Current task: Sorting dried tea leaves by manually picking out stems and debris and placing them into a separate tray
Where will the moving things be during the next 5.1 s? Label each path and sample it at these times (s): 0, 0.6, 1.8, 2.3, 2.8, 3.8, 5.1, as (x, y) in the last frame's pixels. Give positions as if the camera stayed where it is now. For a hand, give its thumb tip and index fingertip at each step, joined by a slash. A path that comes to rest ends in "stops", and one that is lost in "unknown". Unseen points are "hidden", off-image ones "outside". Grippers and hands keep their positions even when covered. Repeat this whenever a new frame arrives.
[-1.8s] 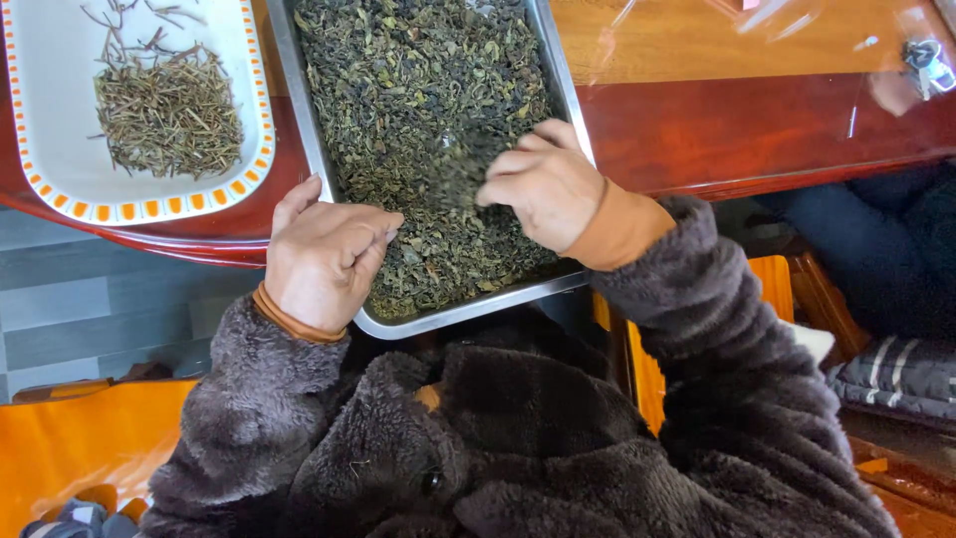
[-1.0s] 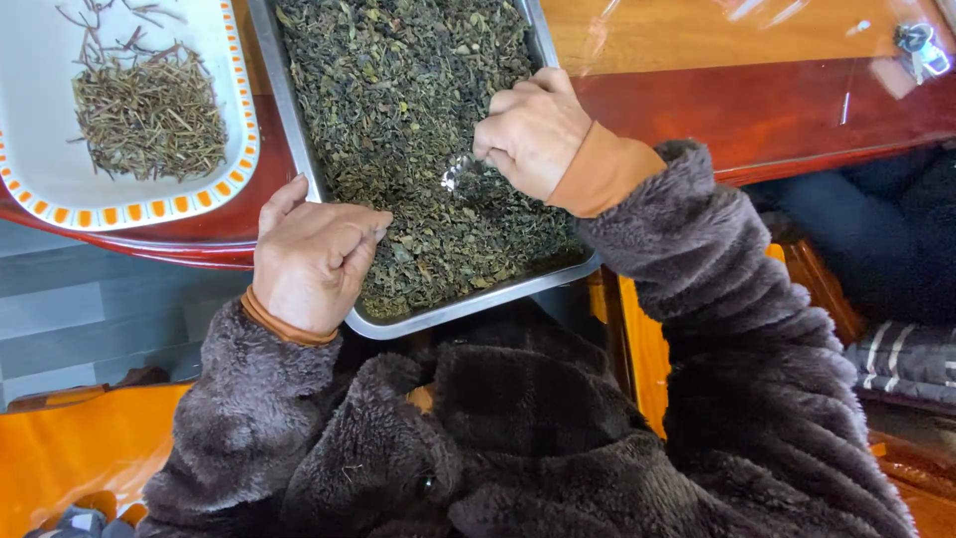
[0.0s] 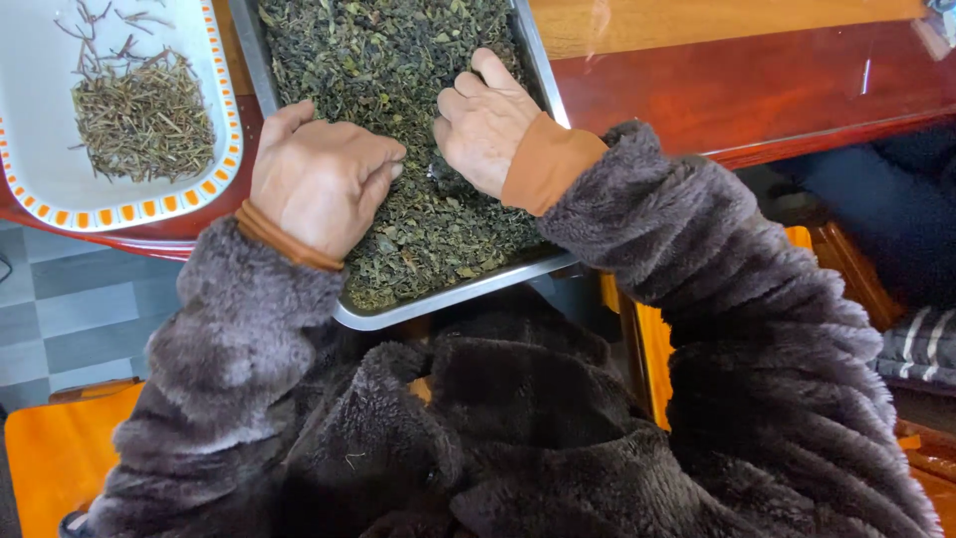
left hand: (390, 164)/(394, 162) (454, 173)/(435, 159) (117, 121)/(121, 123) (126, 127)/(119, 134) (191, 97)/(196, 101) (402, 90)/(404, 97) (344, 141)/(346, 147)
right hand: (455, 124)/(456, 128) (476, 148)/(472, 165) (527, 139)/(522, 153) (452, 92)/(435, 122) (492, 148)/(456, 173) (495, 161)/(466, 180) (464, 117)/(456, 135)

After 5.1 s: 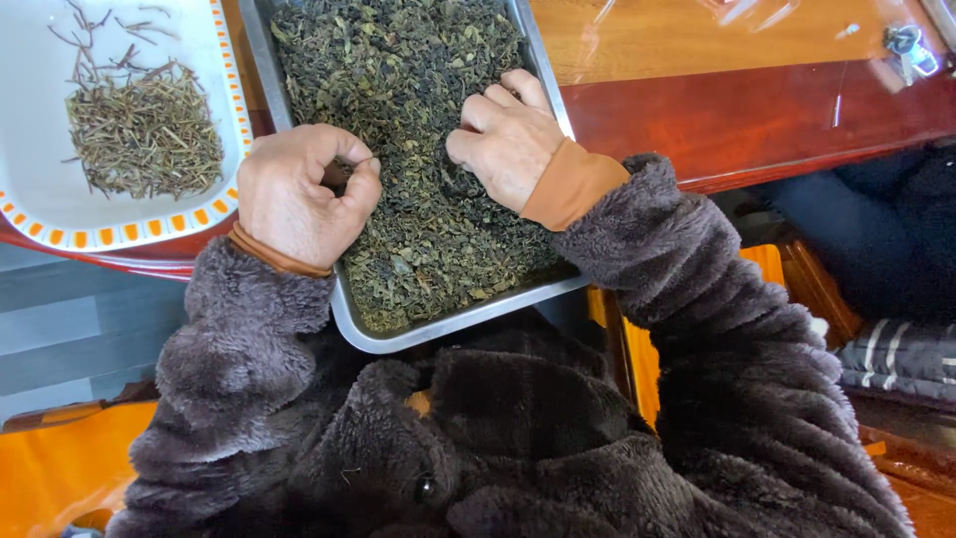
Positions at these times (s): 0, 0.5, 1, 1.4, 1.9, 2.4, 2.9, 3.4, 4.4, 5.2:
thin tea stem: hidden (420, 163) (456, 188) (444, 179) hidden hidden hidden hidden hidden hidden
left hand: (364, 165)/(366, 170) (413, 169)/(408, 180) (454, 189)/(446, 189) (439, 179)/(429, 183) (178, 98)/(179, 100) (299, 127)/(309, 116) (388, 171)/(397, 158) (359, 170)/(384, 152) (359, 170)/(379, 148) (406, 151)/(400, 131)
right hand: (475, 141)/(468, 158) (476, 160)/(481, 167) (474, 182)/(470, 188) (461, 171)/(460, 181) (465, 155)/(467, 168) (469, 151)/(478, 174) (475, 166)/(454, 175) (411, 120)/(429, 118) (430, 129)/(424, 132) (450, 128)/(442, 134)

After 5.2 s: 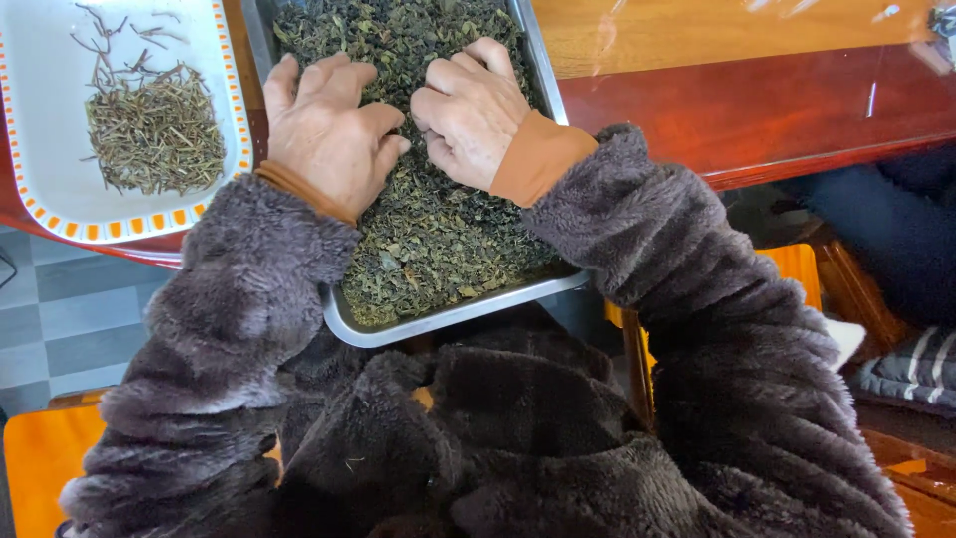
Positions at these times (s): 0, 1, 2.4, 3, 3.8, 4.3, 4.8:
left hand: (402, 146)/(395, 126) (404, 134)/(399, 138) (415, 122)/(423, 106) (451, 92)/(456, 113) (413, 138)/(429, 127) (402, 105)/(394, 114) (357, 105)/(368, 109)
right hand: (445, 123)/(435, 129) (438, 141)/(434, 131) (514, 99)/(475, 111) (520, 103)/(479, 95) (505, 112)/(467, 122) (495, 106)/(465, 120) (485, 123)/(459, 127)

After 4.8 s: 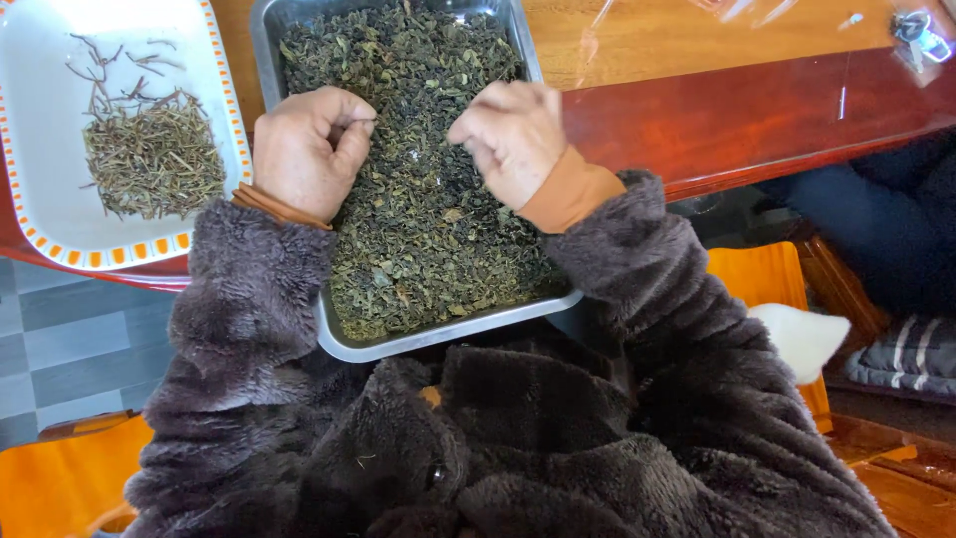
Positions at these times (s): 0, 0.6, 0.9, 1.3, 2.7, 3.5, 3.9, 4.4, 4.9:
left hand: (358, 124)/(369, 127) (370, 129)/(380, 123) (369, 132)/(394, 132) (456, 160)/(444, 160) (410, 130)/(397, 130) (414, 133)/(409, 134) (414, 137)/(408, 137) (447, 147)/(446, 125) (427, 141)/(430, 131)
right hand: (482, 137)/(457, 142) (480, 104)/(437, 107) (501, 138)/(496, 152) (507, 127)/(492, 131) (471, 121)/(461, 130) (458, 163)/(459, 163) (464, 151)/(461, 154) (498, 143)/(489, 149) (492, 150)/(481, 135)

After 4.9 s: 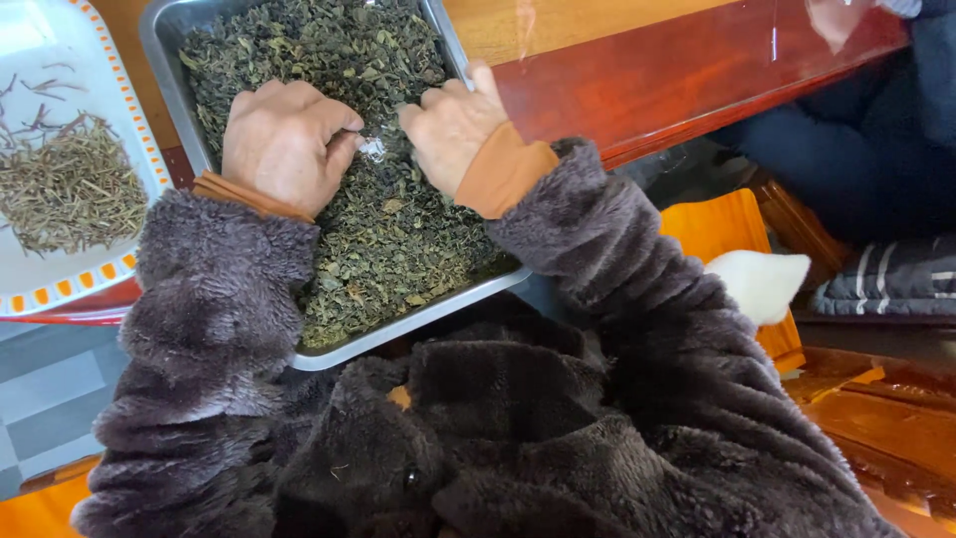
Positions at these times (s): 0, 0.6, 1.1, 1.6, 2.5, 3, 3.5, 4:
left hand: (355, 136)/(355, 125) (363, 140)/(361, 134) (356, 146)/(357, 136) (357, 146)/(357, 137) (364, 159)/(363, 131) stops
right hand: (426, 136)/(413, 123) (392, 150)/(394, 139) (393, 150)/(396, 133) (394, 146)/(395, 132) (374, 151)/(391, 150) (409, 144)/(407, 154) (422, 150)/(428, 154) (420, 156)/(400, 153)

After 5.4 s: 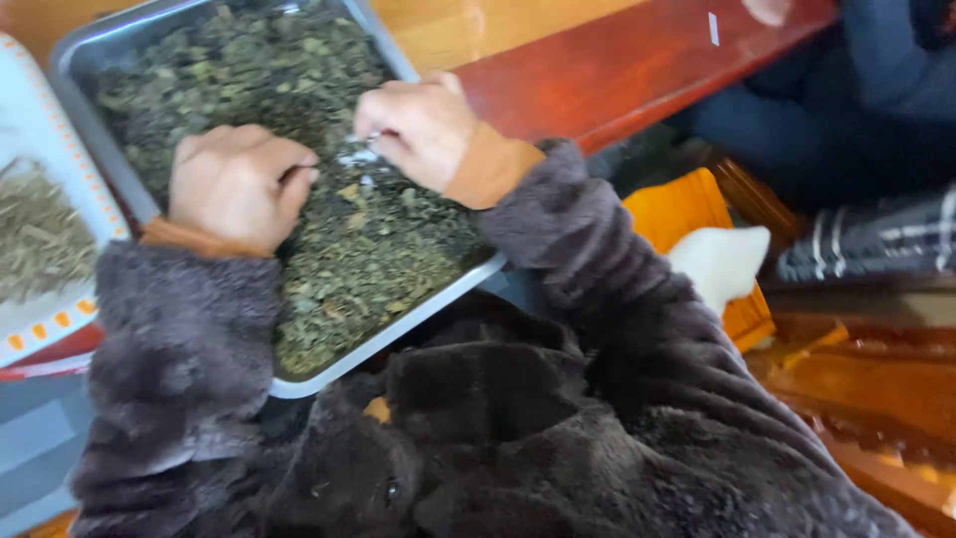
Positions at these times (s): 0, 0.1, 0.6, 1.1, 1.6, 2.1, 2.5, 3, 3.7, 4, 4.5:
thin tea stem: hidden hidden hidden hidden (336, 148) (332, 169) (312, 152) hidden hidden hidden hidden
thin tea stem: hidden hidden hidden hidden hidden hidden hidden hidden (349, 183) (346, 186) (293, 149)
left hand: (308, 173)/(309, 166) (313, 168)/(313, 175) (305, 175)/(307, 172) (307, 176)/(311, 173) (336, 156)/(338, 120) (337, 176)/(325, 164) (317, 155)/(297, 159) (324, 162)/(305, 167) (334, 175)/(346, 177) (340, 177)/(338, 180) (287, 144)/(276, 155)
right hand: (377, 138)/(366, 139) (389, 140)/(367, 132) (421, 136)/(406, 144) (409, 165)/(396, 150) (333, 138)/(355, 144) (334, 165)/(333, 170) (378, 144)/(385, 151) (380, 132)/(384, 132) (343, 176)/(349, 184) (340, 181)/(352, 200) (372, 143)/(376, 150)

